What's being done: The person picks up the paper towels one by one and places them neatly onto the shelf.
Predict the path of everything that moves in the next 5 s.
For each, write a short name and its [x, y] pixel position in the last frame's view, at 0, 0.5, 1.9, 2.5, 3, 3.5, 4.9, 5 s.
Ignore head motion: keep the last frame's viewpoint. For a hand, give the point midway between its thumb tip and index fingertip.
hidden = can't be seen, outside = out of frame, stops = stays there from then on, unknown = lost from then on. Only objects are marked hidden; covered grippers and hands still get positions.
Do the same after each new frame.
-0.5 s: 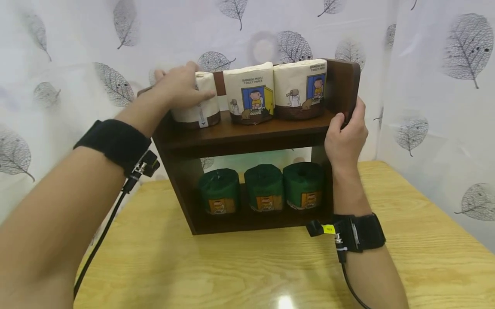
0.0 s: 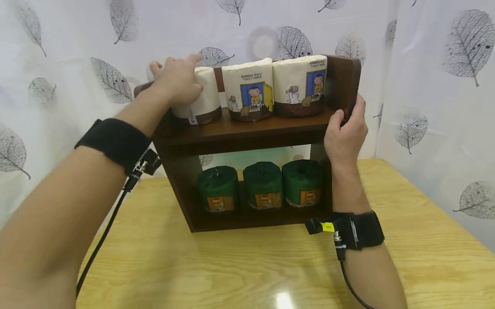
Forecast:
left hand: [200, 66] [192, 71] [201, 80] [196, 79] [188, 81] [202, 77] [177, 69] [167, 67]

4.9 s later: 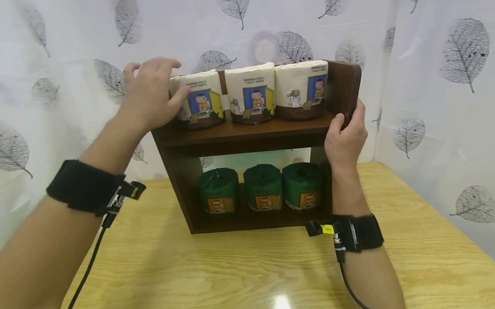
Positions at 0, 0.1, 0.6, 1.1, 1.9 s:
left hand: [182, 72] [173, 70] [144, 101] [160, 128] [159, 148]

